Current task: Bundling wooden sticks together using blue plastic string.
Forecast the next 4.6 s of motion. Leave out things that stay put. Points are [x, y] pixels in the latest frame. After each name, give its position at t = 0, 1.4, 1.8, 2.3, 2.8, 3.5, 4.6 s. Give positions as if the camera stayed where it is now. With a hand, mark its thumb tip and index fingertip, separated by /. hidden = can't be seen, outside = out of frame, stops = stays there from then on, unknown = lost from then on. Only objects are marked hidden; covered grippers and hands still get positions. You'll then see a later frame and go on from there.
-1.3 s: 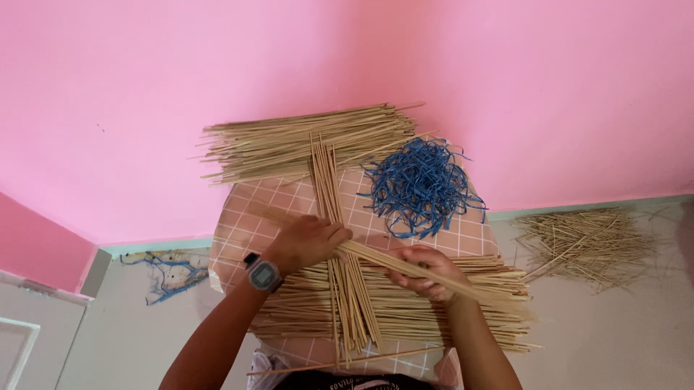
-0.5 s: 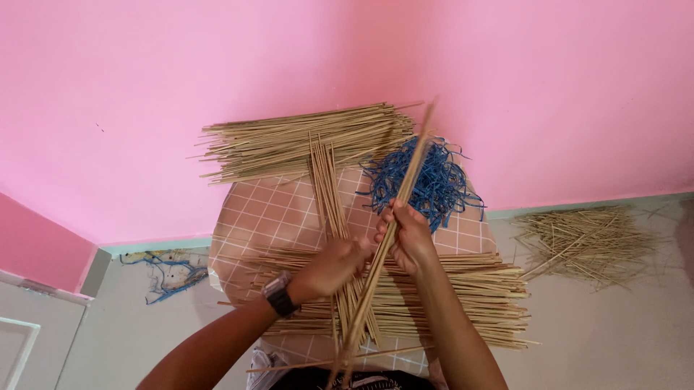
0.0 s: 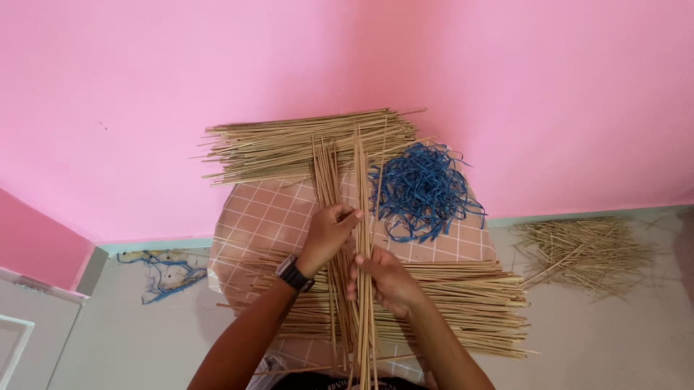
thin handful of wooden sticks: [364, 260] [374, 249] [372, 251] [369, 252] [365, 251] [377, 251] [383, 234]
single wooden stick: [345, 363] [345, 363] [345, 363] [345, 363] hidden hidden [328, 343]
left hand: [356, 215]/[355, 217] [336, 218]/[333, 215] [345, 205]/[348, 215] [351, 218]/[351, 220] [344, 209]/[343, 207] [333, 217]/[330, 213] [319, 342]/[325, 340]
right hand: [359, 253]/[357, 262] [369, 232]/[364, 233] [363, 236]/[362, 240] [364, 234]/[362, 240] [361, 234]/[358, 240] [371, 233]/[371, 238] [381, 205]/[374, 208]

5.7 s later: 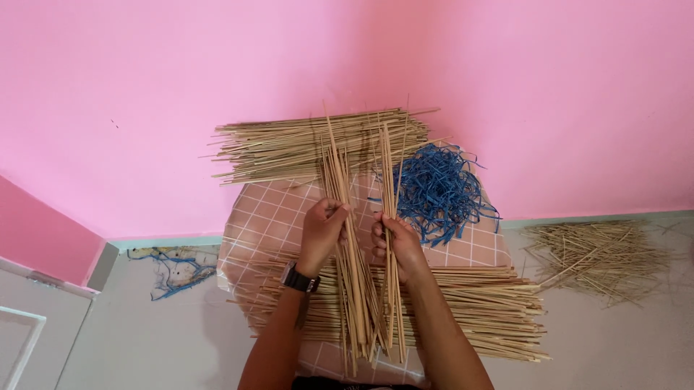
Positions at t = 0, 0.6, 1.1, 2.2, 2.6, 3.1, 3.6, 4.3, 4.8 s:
thin handful of wooden sticks: [390, 241] [387, 245] [376, 245] [384, 251] [384, 252] [382, 254] [379, 257] [387, 261] [385, 258]
left hand: [346, 207]/[344, 211] [331, 217]/[340, 222] [367, 219]/[363, 205] [346, 216]/[345, 218] [347, 223]/[348, 220] [352, 213]/[354, 213] [350, 211]/[355, 214] [343, 231]/[344, 229] [348, 217]/[356, 216]
right hand: [385, 215]/[377, 216] [380, 221]/[372, 221] [373, 232]/[369, 232] [375, 227]/[370, 227] [376, 228]/[372, 227] [374, 234]/[367, 231] [375, 230]/[365, 231] [375, 233]/[370, 230] [377, 229]/[373, 231]

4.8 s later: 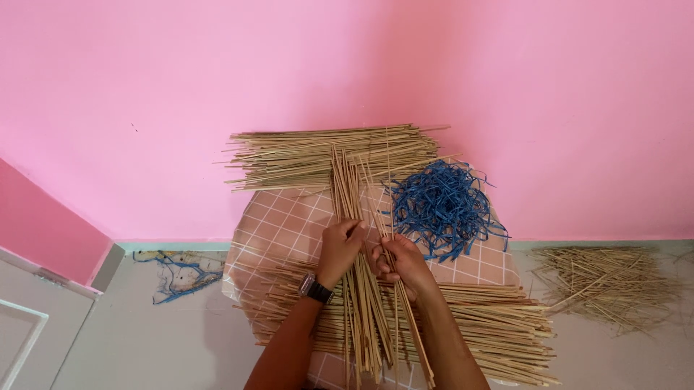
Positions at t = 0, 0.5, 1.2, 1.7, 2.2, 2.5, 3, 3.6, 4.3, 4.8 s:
thin handful of wooden sticks: [394, 268] [394, 265] [410, 262] [405, 260] [385, 265] [389, 265] [391, 262] [387, 263] hidden hidden
left hand: [359, 225]/[367, 225] [356, 217]/[364, 221] [337, 210]/[343, 214] [352, 227]/[349, 214] [366, 224]/[371, 228] [357, 216]/[360, 221] [348, 218]/[344, 216] [371, 226]/[375, 222] [343, 216]/[344, 214] [346, 225]/[343, 220]
right hand: [387, 238]/[383, 240] [388, 238]/[385, 244] [404, 231]/[391, 226] [399, 234]/[386, 226] [377, 241]/[373, 243] [380, 238]/[376, 243] [384, 235]/[377, 239] [379, 238]/[372, 246] [405, 231]/[394, 228] [401, 284]/[400, 255]

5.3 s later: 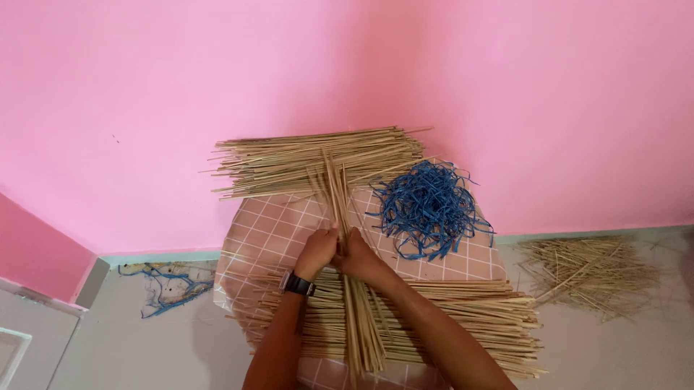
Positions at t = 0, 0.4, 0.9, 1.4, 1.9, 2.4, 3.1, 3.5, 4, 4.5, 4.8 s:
thick bundle of wooden sticks: [350, 263] [356, 260] [421, 155] [387, 150] [378, 157] [382, 160] [373, 160] [376, 154] [379, 154] [365, 153] [375, 149]
left hand: [340, 229]/[338, 240] [321, 226]/[324, 226] [325, 267]/[332, 279] [324, 263]/[329, 256] [370, 265]/[363, 230] [369, 261]/[373, 251] [374, 245]/[367, 236] [376, 244]/[369, 234] [375, 248]/[375, 232] [375, 249]/[373, 241] [374, 253]/[374, 246]
right hand: [326, 261]/[342, 241] [341, 245]/[343, 241] [386, 172]/[388, 184] [352, 191]/[359, 193] [340, 206]/[346, 222] [347, 209]/[350, 220] [339, 200]/[343, 196] [340, 196]/[347, 197] [342, 196]/[348, 194] [330, 211]/[350, 209] [340, 196]/[355, 205]

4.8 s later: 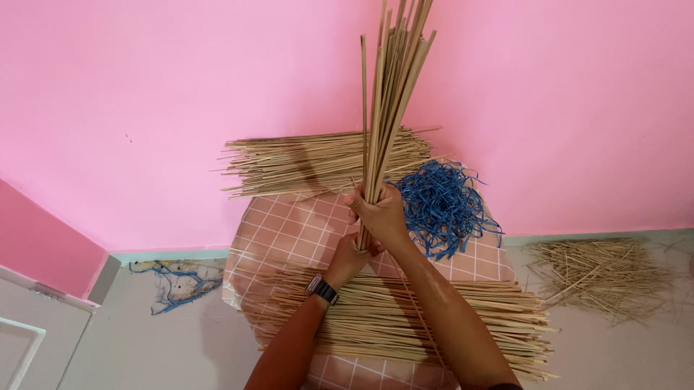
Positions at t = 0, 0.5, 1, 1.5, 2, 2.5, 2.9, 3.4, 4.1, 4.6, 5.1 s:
thick bundle of wooden sticks: [380, 146] [385, 146] [426, 146] [484, 158] [485, 215] [483, 311] [473, 328] [489, 287] [463, 290] [412, 296] [412, 301]
blue plastic string: hidden hidden hidden hidden hidden hidden hidden hidden [378, 172] [369, 259] [348, 267]
left hand: [378, 250]/[378, 243] [385, 253]/[382, 247] [386, 246]/[379, 248] [383, 255]/[375, 263] [370, 288]/[365, 291] [350, 299]/[345, 289] [366, 269]/[358, 268] [374, 214]/[377, 215] [361, 170]/[364, 171] [357, 271]/[360, 270] [306, 292]/[310, 293]
right hand: [344, 193]/[359, 202] [349, 191]/[363, 204] [376, 175]/[381, 191] [426, 181]/[425, 190] [440, 230]/[425, 228] [403, 319]/[407, 278] [420, 323]/[409, 292] [455, 274]/[465, 282] [449, 252]/[426, 249] [394, 261]/[376, 243] [389, 273]/[371, 251]

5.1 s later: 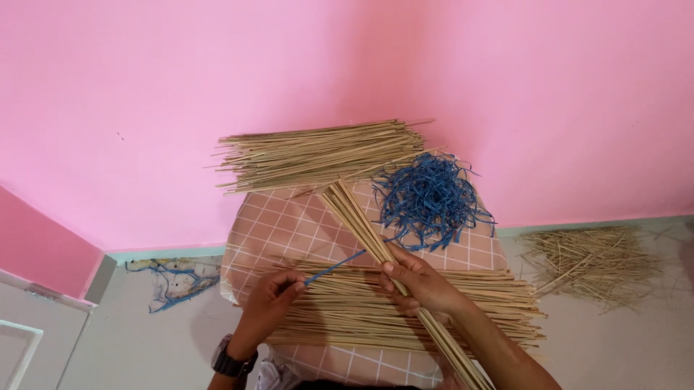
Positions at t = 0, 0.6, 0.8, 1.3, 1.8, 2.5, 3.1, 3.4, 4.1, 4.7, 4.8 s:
thick bundle of wooden sticks: [409, 291] [406, 296] [395, 300] [393, 303] [392, 305] [414, 326] [414, 305] [416, 295] [421, 295] [424, 302] [424, 304]
blue plastic string: [345, 261] [353, 269] [343, 275] [344, 272] [344, 272] [358, 302] [362, 283] [363, 269] [368, 263] [365, 296] [366, 295]
left hand: [304, 287]/[308, 288] [295, 289]/[293, 269] [330, 276]/[331, 248] [349, 268]/[356, 276] [344, 274]/[351, 282] [353, 305]/[352, 304] [357, 273]/[362, 269] [352, 271]/[345, 257] [363, 276]/[361, 286] [364, 293]/[358, 296] [356, 294]/[357, 297]
right hand: [385, 265]/[368, 244] [381, 272]/[365, 250] [372, 276]/[353, 261] [369, 284]/[351, 268] [367, 287]/[354, 253] [382, 331]/[354, 313] [381, 309]/[356, 282] [385, 286]/[365, 271] [386, 276]/[371, 267] [385, 308]/[392, 320] [385, 308]/[396, 320]

